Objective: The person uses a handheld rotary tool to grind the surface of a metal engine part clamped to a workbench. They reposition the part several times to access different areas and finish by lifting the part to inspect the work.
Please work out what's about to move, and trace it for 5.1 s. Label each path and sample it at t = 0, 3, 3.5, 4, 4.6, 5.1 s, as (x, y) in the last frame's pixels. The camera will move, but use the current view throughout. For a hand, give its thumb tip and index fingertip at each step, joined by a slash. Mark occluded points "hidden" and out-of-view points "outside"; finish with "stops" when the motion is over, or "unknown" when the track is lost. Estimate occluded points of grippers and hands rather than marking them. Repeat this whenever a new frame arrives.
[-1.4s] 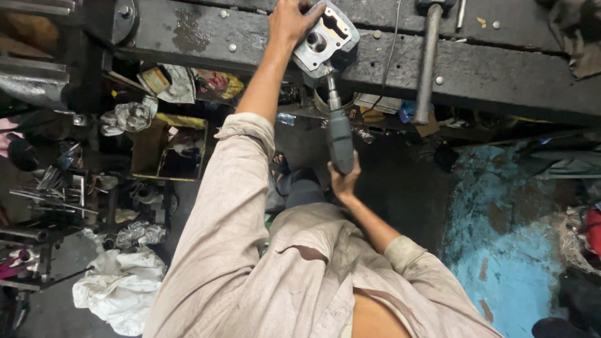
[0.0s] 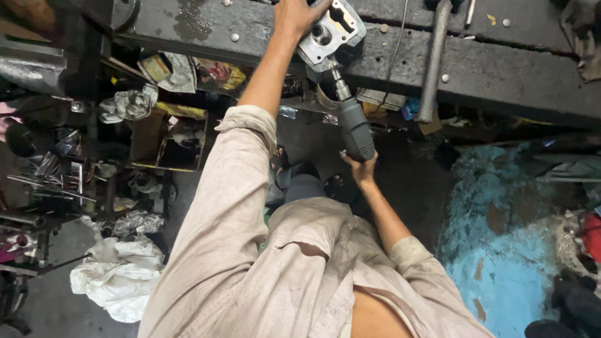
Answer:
gray electric drill with grinding bit: (354, 125) (374, 118) (372, 114) (411, 151) (354, 39) (349, 9)
finned metal engine cylinder head: (330, 34) hidden hidden (321, 41) (307, 14) outside
right hand: (343, 150)/(352, 142) (375, 155)/(383, 135) (413, 145)/(409, 111) (415, 190)/(422, 170) (383, 97)/(377, 52) (380, 78)/(378, 33)

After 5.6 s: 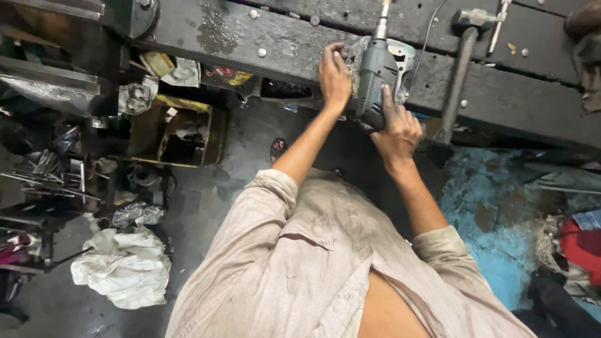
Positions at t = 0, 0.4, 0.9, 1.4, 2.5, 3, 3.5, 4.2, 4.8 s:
gray electric drill with grinding bit: (377, 77) (374, 84) (448, 116) (494, 84) (499, 98) stops
finned metal engine cylinder head: (398, 69) (383, 63) (383, 63) (383, 63) (392, 78) (404, 78) (361, 110) (316, 7) (339, 0)
left hand: (335, 52)/(337, 45) (332, 56)/(329, 50) (279, 130)/(272, 125) (253, 85)/(277, 70) (360, 122)/(348, 75) (317, 113)/(354, 94) (313, 146)/(339, 129) (319, 94)/(299, 46) (331, 89)/(308, 47)
right hand: (366, 117)/(385, 84) (375, 120)/(390, 84) (432, 156)/(472, 123) (494, 123)/(517, 85) (400, 108)/(397, 97) (438, 116)/(419, 73) (412, 126)/(386, 106) (389, 63)/(375, 39) (358, 80)/(400, 26)

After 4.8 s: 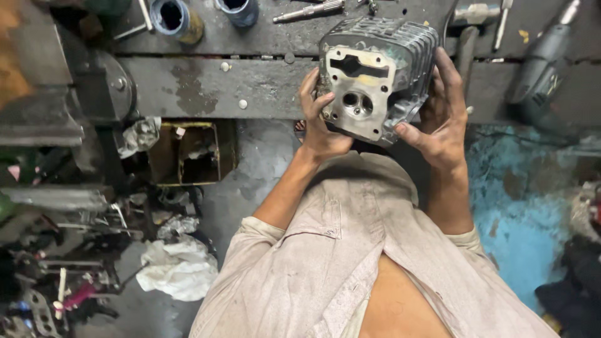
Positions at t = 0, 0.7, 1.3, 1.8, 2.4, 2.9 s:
finned metal engine cylinder head: (374, 83) (445, 142) (463, 168) (394, 123) (363, 61) (370, 51)
left hand: (358, 120)/(330, 93) (412, 184)/(376, 99) (421, 190)/(390, 99) (350, 142)/(344, 72) (339, 102)/(340, 44) (317, 78)/(311, 60)
right hand: (395, 129)/(438, 53) (532, 122)/(515, 67) (553, 138)/(476, 131) (450, 83)/(409, 68) (387, 75)/(384, 61) (416, 59)/(417, 44)

